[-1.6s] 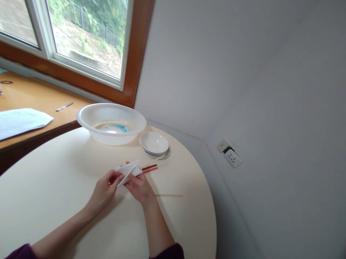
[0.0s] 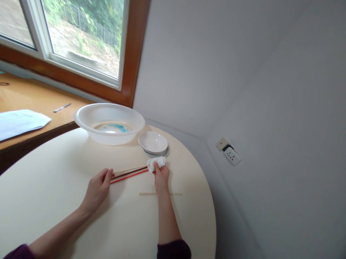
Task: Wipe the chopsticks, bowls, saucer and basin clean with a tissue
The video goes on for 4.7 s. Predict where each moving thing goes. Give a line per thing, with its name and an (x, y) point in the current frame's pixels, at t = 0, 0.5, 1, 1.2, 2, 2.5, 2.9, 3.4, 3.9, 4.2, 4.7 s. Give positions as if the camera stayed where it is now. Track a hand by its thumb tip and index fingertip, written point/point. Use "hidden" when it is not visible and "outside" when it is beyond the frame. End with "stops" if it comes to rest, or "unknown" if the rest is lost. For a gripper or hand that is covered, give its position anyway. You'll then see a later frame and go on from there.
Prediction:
white tissue: (156, 163) (145, 168) (133, 172) (136, 169) (136, 168) (148, 164) (150, 164) (168, 165) stops
light wooden chopstick: (135, 168) (121, 165) (100, 164) (115, 163) (129, 174) (135, 174) (134, 175) (136, 173) (135, 180) stops
left hand: (114, 170)/(113, 180) (108, 165)/(109, 165) (108, 167)/(110, 169) (115, 170)/(114, 179) (125, 179)/(127, 185) (126, 179)/(129, 182) (125, 180)/(127, 184) (119, 183)/(127, 180) (121, 188)/(129, 189) (120, 192)/(130, 187) (122, 193)/(131, 185)
right hand: (154, 162)/(155, 161) (143, 165)/(143, 166) (132, 172)/(132, 171) (137, 168)/(136, 166) (130, 170)/(129, 168) (143, 161)/(142, 165) (152, 162)/(149, 166) (169, 162)/(165, 164) stops

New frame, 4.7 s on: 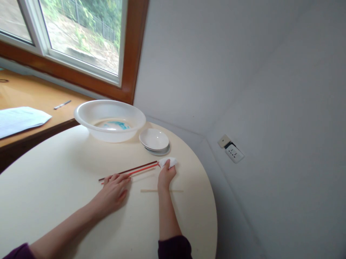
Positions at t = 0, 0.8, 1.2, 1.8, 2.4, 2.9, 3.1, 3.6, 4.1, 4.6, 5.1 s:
white tissue: (168, 163) (167, 162) (167, 162) (167, 162) (167, 162) (167, 162) (167, 162) (173, 162) (151, 163) (138, 166) (164, 162)
light wooden chopstick: (157, 191) (157, 191) (157, 191) (157, 191) (156, 190) (155, 190) (153, 190) (143, 166) (144, 160) (146, 160) (144, 166)
left hand: (123, 190)/(133, 182) (124, 191)/(134, 179) (125, 191)/(134, 179) (129, 197)/(140, 183) (133, 204)/(147, 192) (134, 197)/(140, 200) (133, 192)/(134, 199) (124, 177)/(127, 177) stops
right hand: (169, 159)/(165, 161) (168, 159)/(164, 161) (168, 159)/(164, 161) (168, 159)/(164, 161) (168, 159)/(164, 161) (168, 159)/(164, 161) (168, 159)/(164, 160) (175, 160)/(173, 157) (151, 166)/(148, 156) (134, 164)/(135, 162) (161, 158)/(161, 158)

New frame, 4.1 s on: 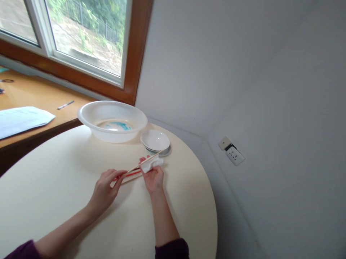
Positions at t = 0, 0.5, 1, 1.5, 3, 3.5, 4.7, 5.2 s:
white tissue: (152, 163) (139, 167) (165, 163) (160, 163) (142, 168) (143, 168) (163, 161) (168, 161)
light wooden chopstick: (145, 161) (147, 161) (145, 166) (138, 166) (132, 163) (135, 167) (140, 178) (142, 180)
left hand: (125, 176)/(127, 174) (126, 176)/(127, 174) (126, 176)/(128, 176) (118, 167)/(117, 169) (128, 173)/(132, 173) (130, 175)/(130, 183) (129, 185)/(129, 191) (130, 185)/(126, 194)
right hand: (152, 166)/(149, 157) (136, 164)/(136, 163) (163, 159)/(162, 159) (158, 160)/(157, 160) (142, 163)/(137, 162) (143, 163)/(137, 162) (159, 157)/(157, 163) (163, 158)/(161, 164)

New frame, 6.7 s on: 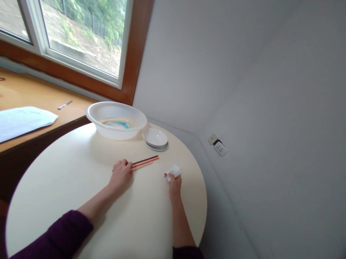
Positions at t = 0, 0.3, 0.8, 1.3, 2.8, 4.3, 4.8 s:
white tissue: (174, 172) (172, 172) (157, 178) (164, 181) (180, 188) (184, 190) (183, 188)
light wooden chopstick: (138, 167) (139, 167) (153, 171) hidden (174, 181) (171, 170) (171, 170)
light wooden chopstick: (140, 168) (140, 168) (154, 171) hidden (173, 180) (170, 168) (170, 168)
red and dark brown chopsticks: (137, 164) (138, 165) (151, 171) (154, 173) (174, 185) (172, 171) (172, 171)
left hand: (130, 170)/(131, 168) (131, 169)/(131, 167) (149, 197)/(152, 199) (137, 174)/(142, 170) (159, 182)/(159, 182) (135, 176)/(133, 177) (131, 176)/(129, 176)
right hand: (169, 173)/(171, 172) (168, 174)/(169, 171) (153, 180)/(155, 181) (169, 183)/(164, 184) (181, 187)/(176, 182) (190, 186)/(191, 193) (186, 193)/(185, 189)

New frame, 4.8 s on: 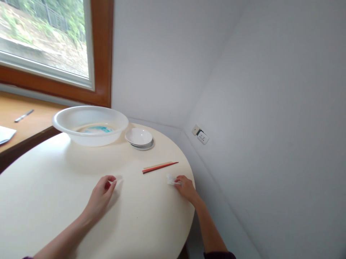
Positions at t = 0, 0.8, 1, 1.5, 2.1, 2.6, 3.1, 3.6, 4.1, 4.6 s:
left hand: (116, 180)/(115, 182) (102, 182)/(101, 183) (102, 182)/(101, 183) (88, 200)/(96, 177) (82, 206)/(91, 184) (81, 206)/(92, 183) (81, 206)/(92, 183) (79, 204)/(90, 183) stops
right hand: (176, 184)/(174, 181) (176, 180)/(175, 179) (181, 177)/(180, 174) (140, 189)/(141, 173) (110, 201)/(115, 182) (111, 200)/(114, 182) (115, 201)/(116, 184) (115, 201)/(116, 185) (111, 202)/(114, 182) (111, 200)/(115, 182)

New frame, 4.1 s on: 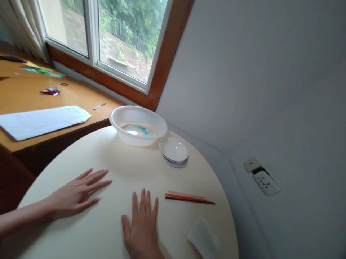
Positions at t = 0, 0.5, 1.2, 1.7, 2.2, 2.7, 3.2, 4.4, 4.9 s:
left hand: (97, 197)/(112, 182) (97, 198)/(112, 182) (95, 195)/(110, 181) (97, 195)/(111, 180) (98, 193)/(111, 180) (110, 185)/(116, 180) (137, 175)/(141, 174) (135, 174)/(140, 172) (135, 173)/(140, 171)

